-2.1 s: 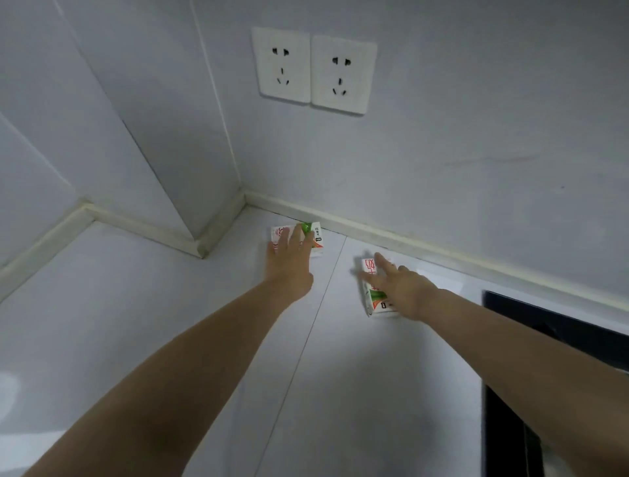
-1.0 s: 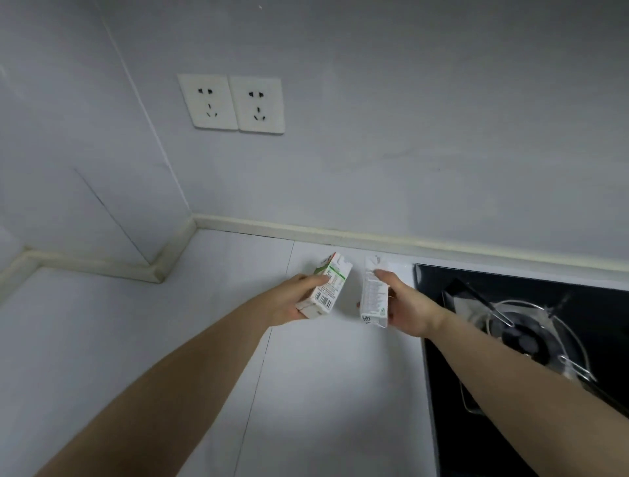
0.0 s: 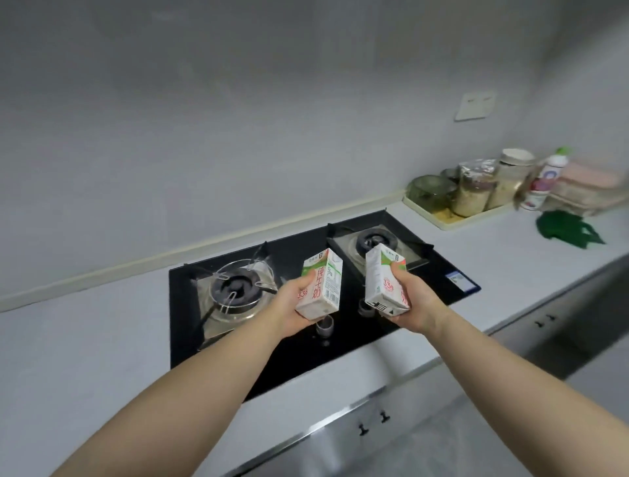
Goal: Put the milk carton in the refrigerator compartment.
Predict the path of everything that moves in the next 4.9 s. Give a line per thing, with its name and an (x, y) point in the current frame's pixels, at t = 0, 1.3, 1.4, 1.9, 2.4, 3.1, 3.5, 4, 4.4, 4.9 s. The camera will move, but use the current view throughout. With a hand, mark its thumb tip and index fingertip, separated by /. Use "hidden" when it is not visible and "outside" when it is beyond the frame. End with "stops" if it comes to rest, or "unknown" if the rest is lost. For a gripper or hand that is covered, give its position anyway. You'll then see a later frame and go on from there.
white and green milk carton: (320, 284) (523, 248) (522, 251) (514, 252) stops
white and green milk carton: (386, 280) (554, 255) (553, 256) (539, 260) stops
left hand: (317, 277)/(327, 280) (520, 247)/(524, 249) (519, 249)/(520, 252) (512, 248)/(504, 248) (610, 239)/(614, 235) outside outside outside outside outside
right hand: (388, 266)/(376, 273) (558, 252)/(551, 256) (555, 252)/(552, 255) (548, 254)/(544, 263) outside outside outside outside outside outside

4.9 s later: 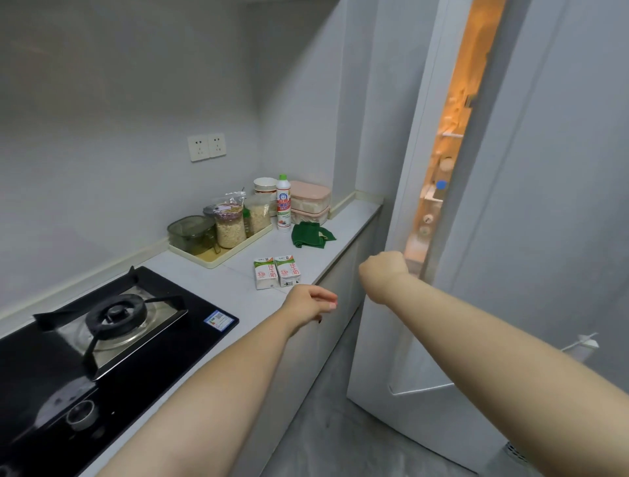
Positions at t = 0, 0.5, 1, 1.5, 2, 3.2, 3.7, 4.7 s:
white and green milk carton: (265, 272) (265, 272) (266, 269) (268, 280) (286, 272) (404, 212) (443, 207) (456, 182)
white and green milk carton: (287, 270) (287, 270) (287, 269) (290, 278) (308, 272) (431, 222) (470, 218) (489, 191)
white refrigerator door: (541, 207) (602, 253) stops
left hand: (333, 308)/(336, 299) (280, 279)/(286, 275) (262, 267)/(257, 262) (264, 273)/(259, 277) (284, 265)/(283, 268) (396, 208)/(396, 200) (436, 202)/(431, 193) (450, 184)/(448, 173)
right hand: (383, 277)/(379, 281) (334, 270)/(333, 271) (295, 261)/(301, 260) (288, 267)/(287, 273) (304, 262)/(307, 266) (434, 208)/(425, 211) (481, 206)/(476, 211) (500, 183)/(497, 185)

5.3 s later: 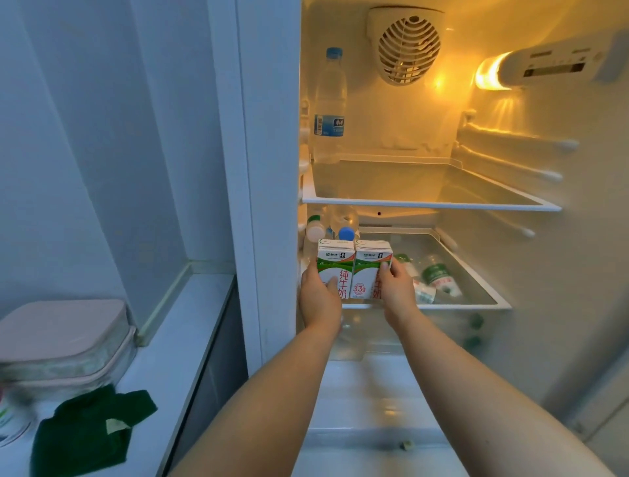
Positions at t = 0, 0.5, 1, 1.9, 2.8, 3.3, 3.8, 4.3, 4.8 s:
left hand: (330, 273)/(323, 257) (331, 274)/(319, 263) (339, 278)/(320, 265) outside unknown
right hand: (382, 264)/(373, 255) (378, 268)/(369, 257) (381, 269)/(374, 257) outside/(419, 471) unknown

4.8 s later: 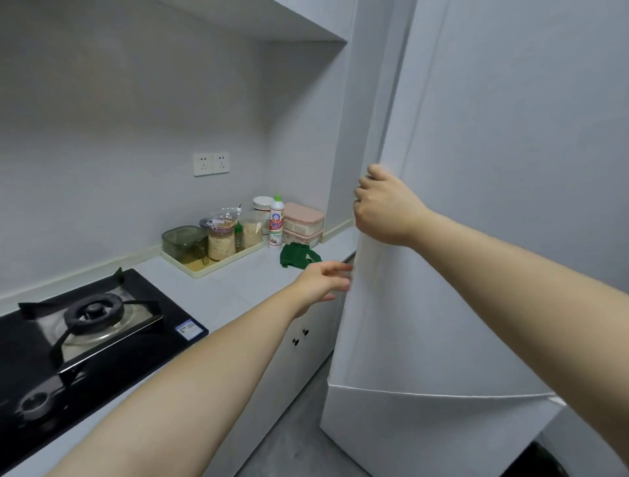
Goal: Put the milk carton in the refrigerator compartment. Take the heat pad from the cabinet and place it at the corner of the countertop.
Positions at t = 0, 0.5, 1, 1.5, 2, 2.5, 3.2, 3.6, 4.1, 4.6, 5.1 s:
white refrigerator door: (496, 202) (459, 186) (445, 186) (438, 183) (440, 183) (439, 180) (413, 183) (413, 183) hidden hidden hidden
left hand: (347, 282)/(353, 269) (356, 236)/(352, 239) (362, 220)/(363, 224) (366, 215)/(370, 218) (368, 213)/(372, 218) (369, 211)/(373, 218) (292, 218)/(293, 211) (153, 252)/(150, 220) unknown
right hand: (370, 205)/(375, 215) (357, 184)/(363, 192) (368, 178)/(372, 183) (375, 176)/(380, 180) (379, 178)/(382, 180) (376, 173)/(382, 177) (317, 199)/(314, 198) (194, 237)/(187, 222) outside unknown

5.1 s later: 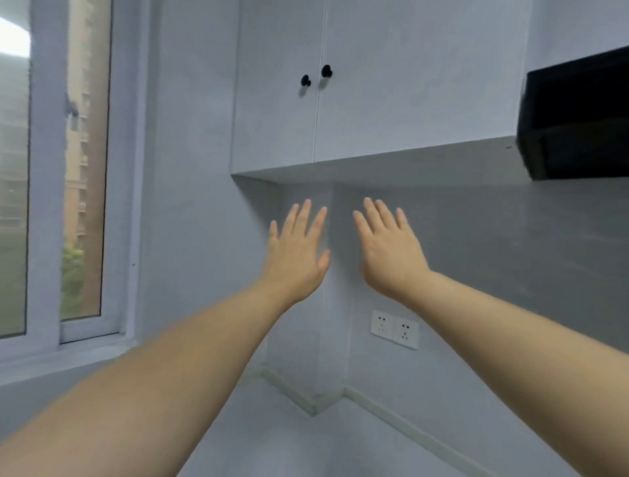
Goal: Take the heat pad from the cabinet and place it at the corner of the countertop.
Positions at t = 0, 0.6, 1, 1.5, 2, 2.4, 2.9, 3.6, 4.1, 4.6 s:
white cabinet door with black knob: (423, 74) (423, 74) (423, 74) (326, 74) (303, 50) (280, 27) outside outside outside outside
left hand: (327, 245)/(319, 200) (298, 145)/(294, 121) (317, 138)/(310, 117) (314, 142)/(307, 119) (308, 124)/(309, 129) (292, 113)/(291, 118) (265, 84)/(271, 94) outside outside (338, 72)/(347, 74)
right hand: (369, 246)/(358, 201) (331, 140)/(331, 107) (328, 96)/(323, 62) (318, 75)/(316, 74) (303, 59)/(300, 63) (299, 55)/(300, 16) (294, 122)/(317, 50) (358, 40)/outside outside (447, 146)/(457, 150)

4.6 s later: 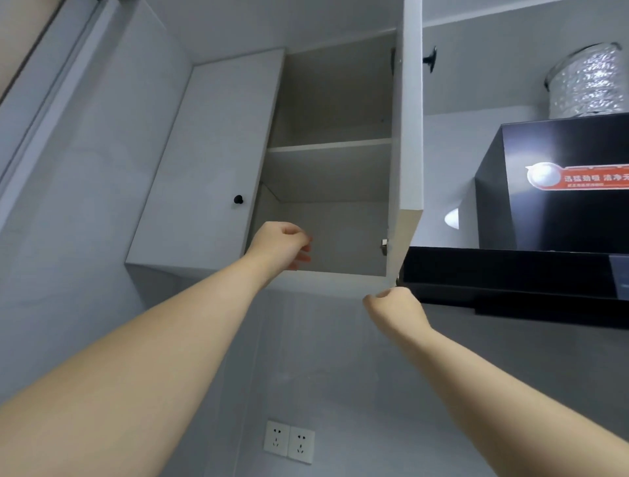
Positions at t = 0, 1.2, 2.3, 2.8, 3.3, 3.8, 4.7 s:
white cabinet door with black knob: (407, 133) (407, 133) (320, 147) (314, 181) (319, 191) (317, 190) hidden
left hand: (306, 238)/(313, 243) (307, 283)/(313, 264) (212, 205)/(253, 215) (241, 260)/(241, 260) (273, 292)/(270, 258) (292, 303)/(291, 267) outside
right hand: (375, 302)/(386, 310) (376, 298)/(384, 291) (335, 291)/(330, 233) (318, 299)/(301, 260) (320, 301)/(303, 265) (343, 306)/(333, 269) outside

